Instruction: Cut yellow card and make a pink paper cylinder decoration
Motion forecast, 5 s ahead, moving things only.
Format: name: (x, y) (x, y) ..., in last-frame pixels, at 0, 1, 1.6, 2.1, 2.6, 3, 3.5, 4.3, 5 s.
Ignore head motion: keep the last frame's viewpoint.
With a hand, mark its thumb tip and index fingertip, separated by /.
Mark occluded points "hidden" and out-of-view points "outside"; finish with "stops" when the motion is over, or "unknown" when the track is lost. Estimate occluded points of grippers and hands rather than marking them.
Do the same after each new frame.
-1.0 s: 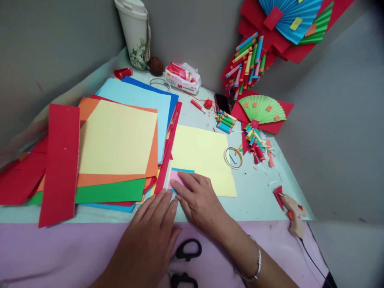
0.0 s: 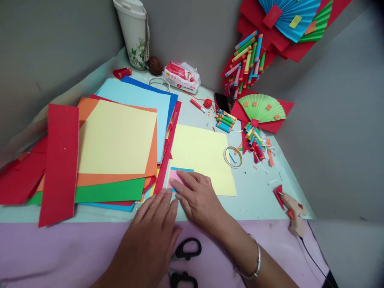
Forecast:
left hand: (177, 224)/(179, 203) (177, 220)/(177, 198) (182, 217)/(178, 195) (184, 220)/(179, 191) (184, 219)/(176, 191) (182, 221)/(177, 192) (181, 216)/(178, 192) (172, 191)/(181, 177) (183, 191)/(182, 174)
right hand: (178, 195)/(171, 183) (180, 194)/(174, 179) (186, 195)/(177, 179) (193, 185)/(184, 176) (190, 186)/(187, 175) (192, 187)/(186, 176) (191, 187)/(185, 179) (191, 188)/(183, 177) (190, 189)/(183, 176)

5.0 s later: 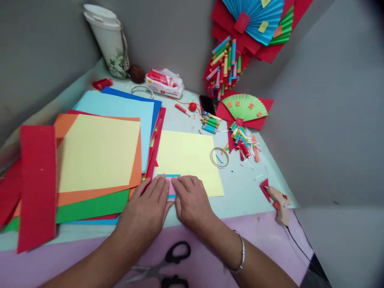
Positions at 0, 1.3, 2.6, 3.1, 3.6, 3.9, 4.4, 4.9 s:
small pink paper with blue edge strips: (170, 187) (172, 184) (178, 206) (181, 205) (191, 221) (215, 199) (227, 177) (242, 177)
left hand: (171, 199)/(170, 182) (175, 200)/(172, 182) (178, 221)/(181, 205) (181, 220)/(185, 209) (177, 225)/(190, 220) (185, 226)/(192, 210) (177, 218)/(176, 194) (171, 211)/(172, 192)
right hand: (179, 196)/(171, 183) (210, 190)/(211, 178) (209, 194)/(210, 180) (210, 194)/(209, 180) (208, 230)/(207, 202) (229, 203)/(224, 197) (230, 191)/(225, 178) (200, 205)/(196, 190)

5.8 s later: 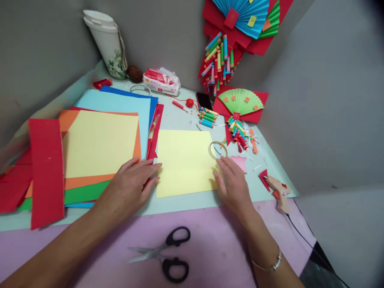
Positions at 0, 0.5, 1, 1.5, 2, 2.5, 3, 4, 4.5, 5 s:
left hand: (156, 179)/(162, 167) (146, 178)/(162, 167) (148, 177)/(162, 167) (147, 178)/(163, 169) (146, 179)/(163, 170) (146, 179)/(163, 170) (145, 179)/(163, 170) (146, 179)/(164, 170) (147, 202)/(165, 185) (145, 223)/(164, 199)
right hand: (215, 175)/(215, 163) (165, 207)/(165, 181) unknown

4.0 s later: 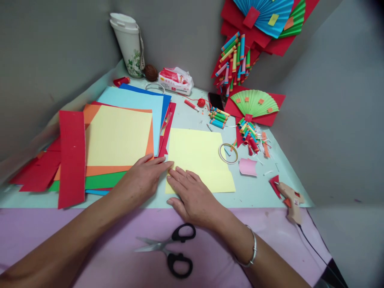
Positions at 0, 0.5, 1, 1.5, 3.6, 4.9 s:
left hand: (156, 173)/(173, 165) (157, 194)/(175, 179) (154, 214)/(173, 193) (154, 214)/(174, 195) (203, 264)/(222, 244) (195, 188)/(193, 179)
right hand: (169, 201)/(168, 178) (169, 201)/(166, 177) (169, 200)/(169, 176) (198, 198)/(199, 174) (218, 208)/(220, 189) (235, 203)/(229, 198)

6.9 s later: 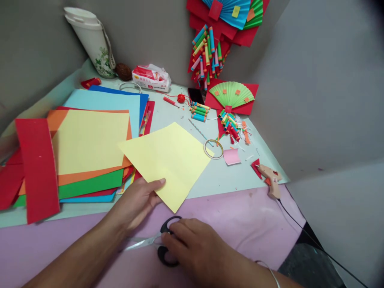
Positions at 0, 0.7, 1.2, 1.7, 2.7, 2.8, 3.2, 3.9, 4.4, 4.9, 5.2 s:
black-handled scissors: (158, 241) (158, 252) (197, 223) (192, 215) (190, 212) (190, 212) (190, 213) (189, 213) (190, 213) (188, 212) (187, 211)
left hand: (169, 178)/(169, 166) (157, 176)/(157, 159) (153, 176)/(150, 156) (155, 178)/(156, 159) (156, 179)/(158, 160) (155, 179)/(157, 160) (156, 177)/(157, 160) (155, 177)/(157, 160) (155, 176)/(158, 163) stops
right hand: (170, 250)/(164, 243) (176, 266)/(164, 246) (202, 244)/(192, 221) (197, 231)/(187, 214) (197, 226)/(184, 213) (197, 226)/(184, 214) (196, 225)/(183, 212) (194, 225)/(183, 213) (194, 225)/(183, 213) (191, 224)/(181, 212) (192, 221)/(181, 211)

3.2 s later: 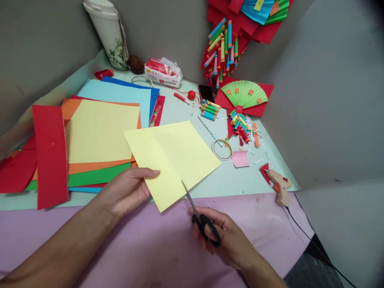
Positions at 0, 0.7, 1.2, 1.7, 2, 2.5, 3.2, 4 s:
left hand: (164, 173)/(164, 155) (163, 173)/(164, 156) (162, 172)/(165, 158) (164, 173)/(166, 160) (164, 173)/(167, 160) (164, 173)/(166, 160) (165, 173)/(167, 160) (167, 175)/(170, 163)
right hand: (202, 226)/(189, 211) (201, 226)/(188, 211) (200, 225)/(188, 211) (196, 224)/(186, 211) (198, 222)/(187, 210) (196, 224)/(187, 210) (195, 221)/(186, 209) (193, 220)/(186, 208)

